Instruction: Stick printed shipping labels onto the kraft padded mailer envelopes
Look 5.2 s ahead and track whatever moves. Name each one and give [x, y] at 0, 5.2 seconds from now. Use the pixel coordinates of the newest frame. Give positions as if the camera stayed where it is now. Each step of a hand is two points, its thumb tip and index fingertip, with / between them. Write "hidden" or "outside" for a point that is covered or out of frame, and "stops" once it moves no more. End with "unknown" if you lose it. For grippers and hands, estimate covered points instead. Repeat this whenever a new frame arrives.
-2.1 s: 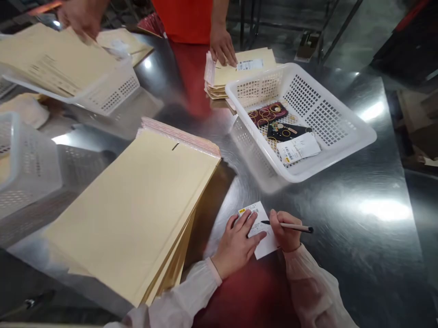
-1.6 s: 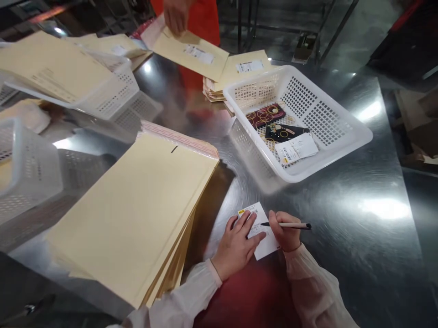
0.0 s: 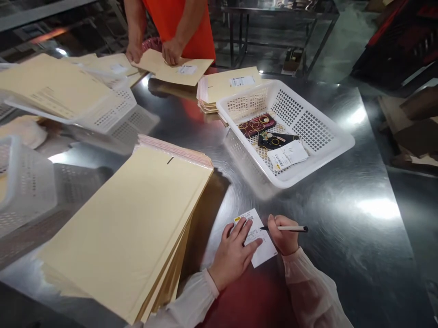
folded strip of white shipping labels: [257, 238] outside

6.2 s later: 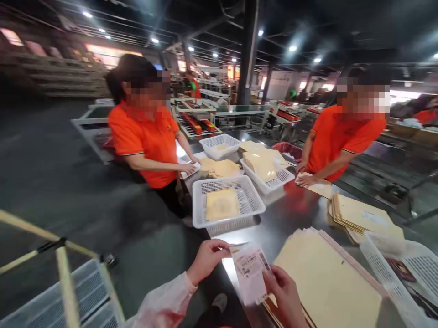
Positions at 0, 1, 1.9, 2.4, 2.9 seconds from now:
folded strip of white shipping labels: [250, 272] [181, 294] [243, 300] [261, 320] outside
single printed shipping label: hidden hidden [253, 284] [272, 309] outside
white slip of paper: hidden [161, 252] [153, 280] hidden hidden
left hand: [230, 249]/[230, 249] [147, 244]/[147, 244] [229, 272]/[235, 259] [262, 296]/[260, 296] [275, 313]/[274, 315]
right hand: [263, 270]/[259, 270] [214, 317]/[213, 297] [256, 271]/[257, 259] [269, 283]/[266, 288] [277, 313]/[276, 319]

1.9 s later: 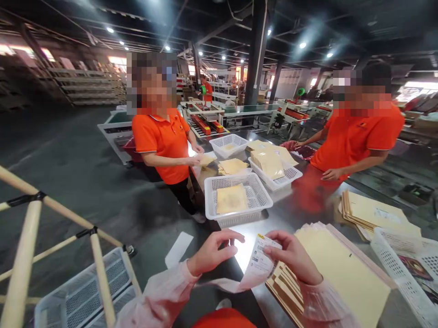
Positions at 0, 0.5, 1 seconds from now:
folded strip of white shipping labels: [252, 271] [267, 289] [266, 298]
single printed shipping label: [261, 259] [277, 282] [292, 314]
left hand: [240, 248]/[245, 240] [268, 268]/[267, 271] [280, 285]/[279, 288]
right hand: [264, 248]/[264, 240] [275, 259]/[272, 267] [281, 285]/[282, 292]

